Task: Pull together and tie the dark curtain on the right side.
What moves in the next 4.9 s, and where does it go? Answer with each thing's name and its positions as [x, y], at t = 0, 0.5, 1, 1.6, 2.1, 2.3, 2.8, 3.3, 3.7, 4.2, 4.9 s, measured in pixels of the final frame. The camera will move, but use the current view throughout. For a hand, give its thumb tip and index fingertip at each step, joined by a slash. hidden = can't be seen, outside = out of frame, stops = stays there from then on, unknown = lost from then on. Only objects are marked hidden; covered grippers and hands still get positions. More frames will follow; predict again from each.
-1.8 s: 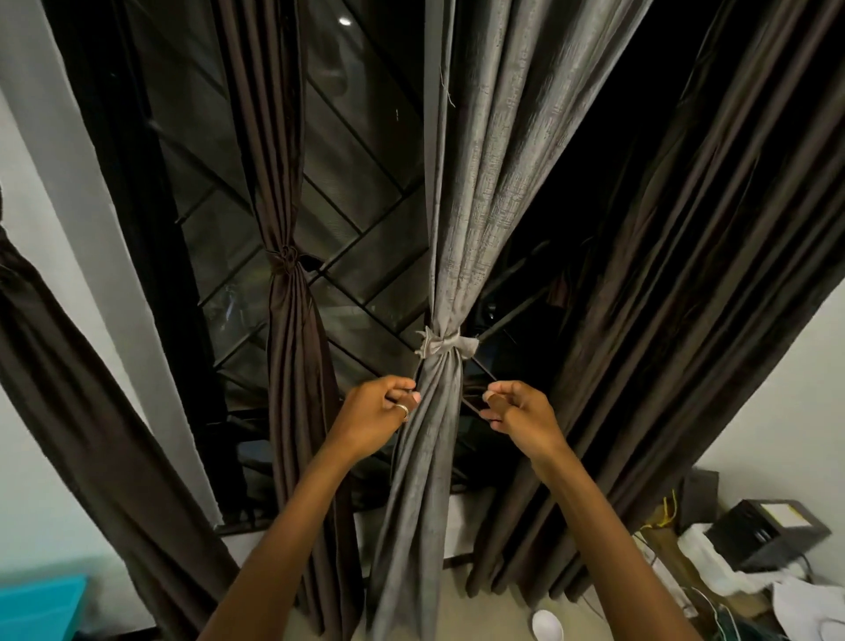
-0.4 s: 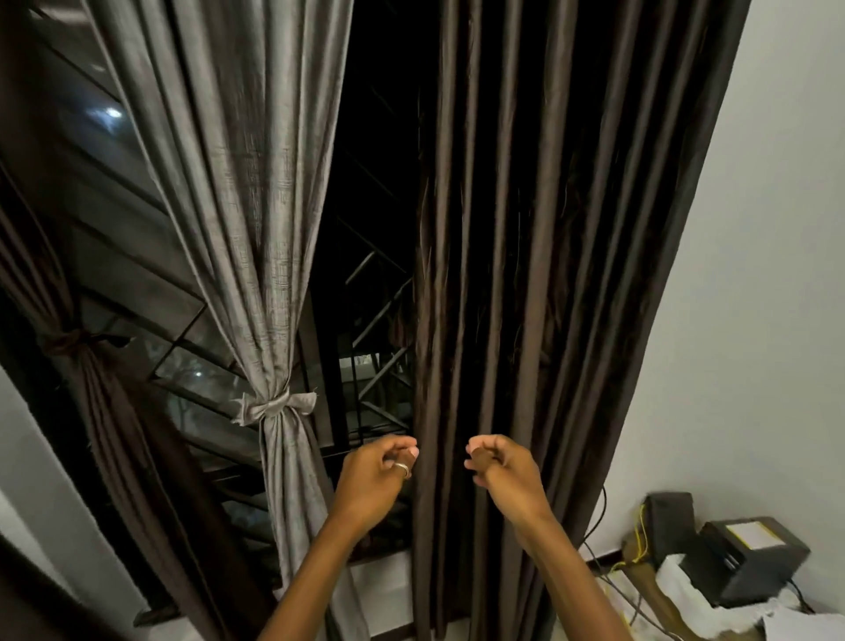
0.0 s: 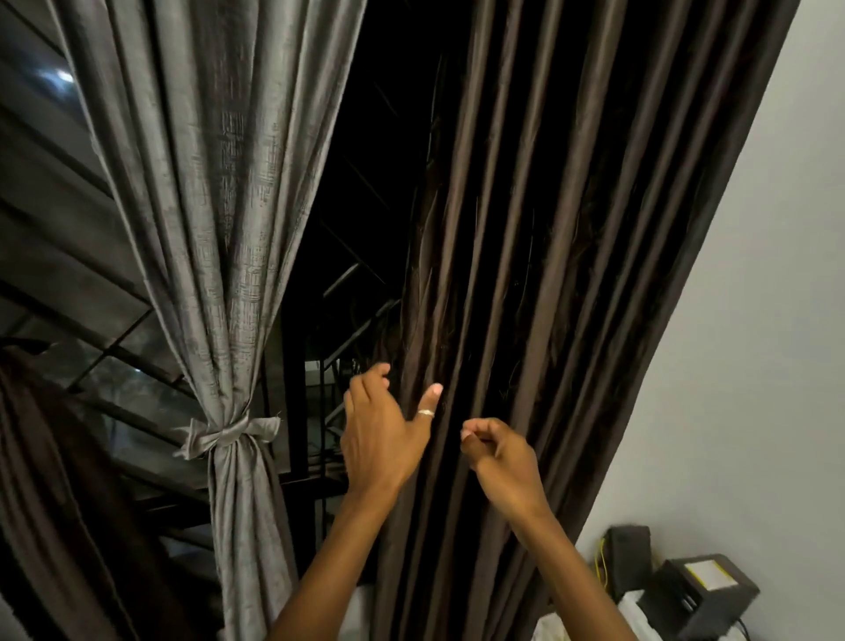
dark brown curtain panel: [482, 324] [480, 298] [456, 297] [483, 303] [492, 311] [490, 312] [484, 315] [479, 318] [460, 315] [464, 312] [469, 316]
left hand: [437, 386]/[387, 366] [409, 326]/[397, 335] [363, 332]/[355, 347] [412, 342]/[403, 363] [447, 324]/[429, 350] [430, 328]/[427, 362] [415, 325]/[412, 360] [420, 326]/[413, 366] [404, 324]/[400, 365] stops
right hand: [466, 432]/[460, 424] [471, 398]/[468, 387] [440, 324]/[484, 305] [423, 347]/[413, 361] [423, 380]/[420, 388] [421, 375]/[415, 370] [508, 330]/[531, 313] [457, 356]/[461, 366] [407, 361]/[398, 343] [405, 361]/[402, 334] [424, 370]/[426, 338]

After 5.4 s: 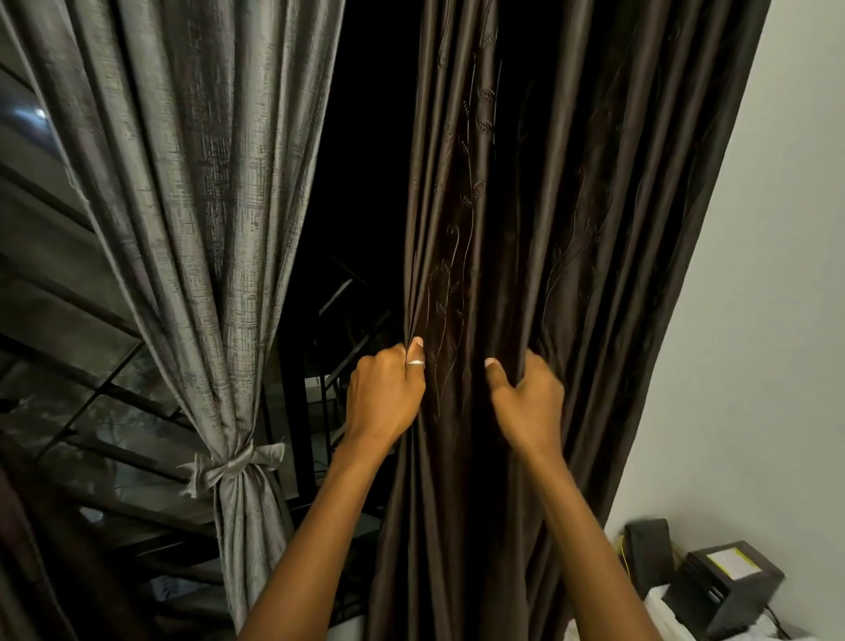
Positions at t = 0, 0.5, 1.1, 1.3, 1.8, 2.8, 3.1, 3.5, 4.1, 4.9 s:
dark brown curtain panel: [471, 324] [443, 315] [443, 320] [443, 319] [458, 324] [474, 326] [479, 324] [450, 318] [460, 315] [463, 318]
left hand: [417, 339]/[412, 382] [430, 337]/[432, 379] [440, 345]/[434, 383] [440, 345]/[436, 381] [427, 328]/[428, 334] [439, 341]/[447, 339] [537, 351]/[475, 332] [441, 344]/[437, 343] [449, 359]/[445, 355] [445, 344]/[429, 335]
right hand: [494, 359]/[501, 350] [412, 386]/[409, 364] [413, 384]/[409, 367] [405, 392]/[411, 371] [463, 374]/[457, 393] [482, 378]/[469, 392] [455, 414]/[447, 419] [481, 382]/[477, 350] [472, 330]/[461, 325] [510, 339]/[495, 350]

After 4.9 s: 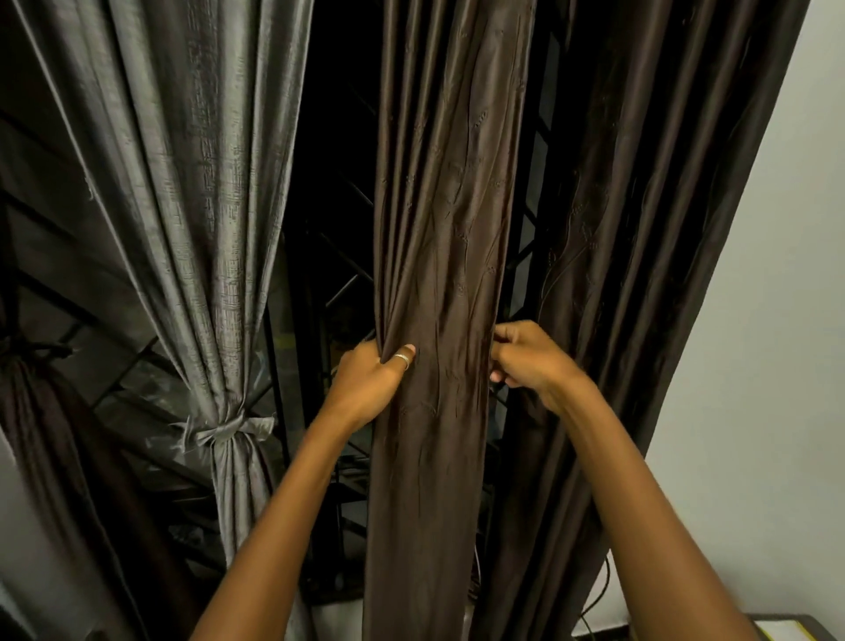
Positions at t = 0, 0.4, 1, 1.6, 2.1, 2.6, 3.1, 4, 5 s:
dark brown curtain panel: [436, 317] [431, 322] [434, 323] [438, 325] [432, 324] [429, 324] [434, 323] [409, 319] [424, 310]
left hand: [409, 341]/[403, 332] [423, 336]/[379, 332] [420, 334]/[414, 373] [419, 314]/[443, 360] [425, 342]/[437, 362] [419, 328]/[428, 354] [427, 336]/[437, 352] [403, 336]/[405, 358] [425, 316]/[421, 336]
right hand: [485, 343]/[468, 353] [473, 357]/[483, 341] [459, 350]/[459, 347] [451, 363]/[427, 344] [416, 385]/[457, 335] [438, 398]/[433, 387] [463, 344]/[440, 335] [410, 365]/[403, 331] [417, 354]/[426, 320]

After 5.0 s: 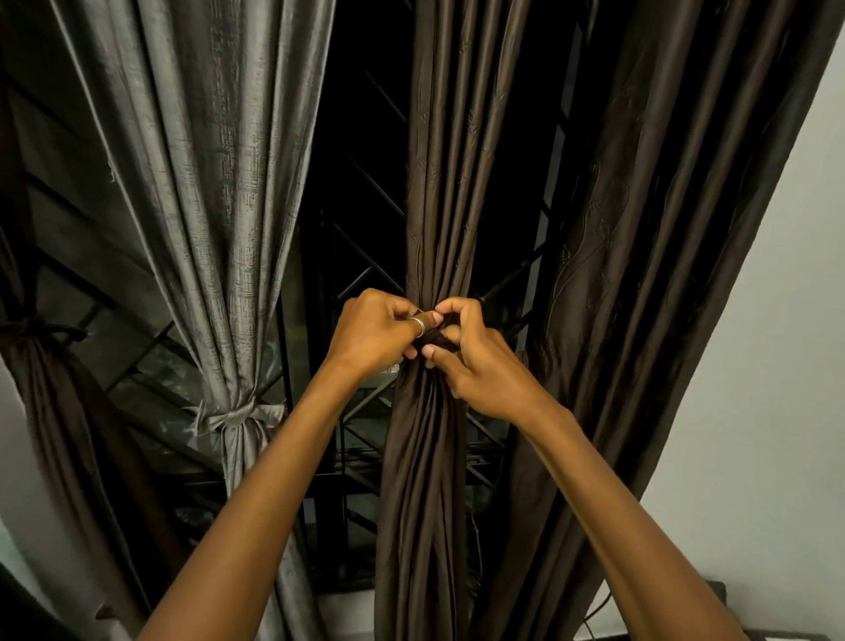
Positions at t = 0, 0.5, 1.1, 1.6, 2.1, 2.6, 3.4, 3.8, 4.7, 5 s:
dark brown curtain panel: [627, 330] [627, 330] [627, 330] [627, 330] [627, 330] [627, 330] [627, 330] [627, 330] [629, 348] [633, 341]
left hand: [436, 310]/[431, 330] [431, 318]/[435, 332] [450, 320]/[445, 335] [427, 351]/[428, 333] [390, 344]/[390, 327] [387, 342]/[389, 327] [395, 346]/[397, 323] [441, 379]/[445, 366] [597, 370]/[548, 366] [555, 365]/[539, 376]
right hand: [427, 348]/[437, 314] [437, 364]/[446, 325] [461, 349]/[466, 344] [451, 352]/[461, 354] [459, 347]/[471, 352] [466, 345]/[478, 351] [472, 360]/[489, 332] [562, 373]/[574, 360] [549, 408]/[548, 419] [548, 416]/[546, 425]

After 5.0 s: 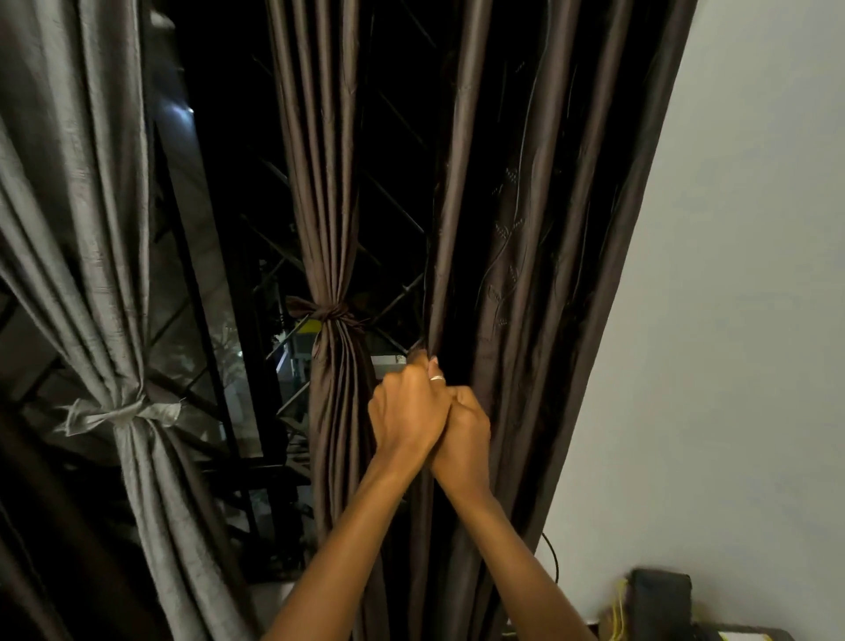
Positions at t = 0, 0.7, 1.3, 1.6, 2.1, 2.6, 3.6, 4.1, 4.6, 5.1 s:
dark brown curtain panel: [512, 330] [507, 325] [511, 325] [515, 323] [517, 323] [519, 319] [528, 319] [527, 321] [501, 318] [479, 321]
left hand: [430, 356]/[423, 367] [408, 359]/[412, 376] [421, 360]/[427, 391] [453, 352]/[445, 371] [439, 352]/[436, 387] [441, 355]/[433, 393] [458, 353]/[454, 389] [448, 357]/[443, 394] [458, 360]/[451, 397] [460, 362]/[458, 398]
right hand: [435, 409]/[430, 418] [490, 363]/[517, 346] [431, 383]/[418, 381] [422, 391]/[421, 376] [455, 399]/[455, 367] [511, 361]/[540, 348] [437, 390]/[438, 386] [536, 362]/[573, 345] [516, 372]/[502, 376] [456, 398]/[441, 378]

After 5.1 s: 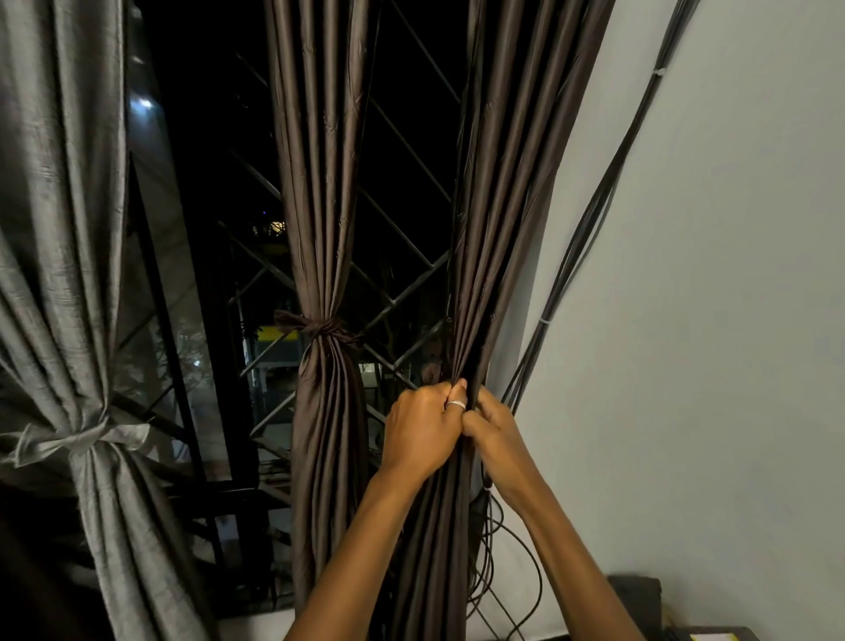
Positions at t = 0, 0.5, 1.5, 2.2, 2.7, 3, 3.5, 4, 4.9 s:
dark brown curtain panel: [475, 337] [485, 342] [490, 352] [486, 348] [467, 336] [475, 335] [472, 336] [482, 339] [475, 337]
left hand: [461, 381]/[457, 418] [489, 389]/[479, 415] [411, 416]/[404, 383] [516, 401]/[474, 384] [445, 382]/[435, 382] [452, 387]/[442, 382] [442, 383]/[436, 377] [450, 380]/[456, 392] [460, 437]/[454, 385]
right hand: [457, 419]/[440, 397] [468, 413]/[459, 404] [500, 430]/[485, 406] [451, 451]/[436, 448] [524, 399]/[512, 384] [497, 366]/[490, 362] [490, 385]/[487, 403] [525, 386]/[515, 404] [469, 381]/[487, 394]

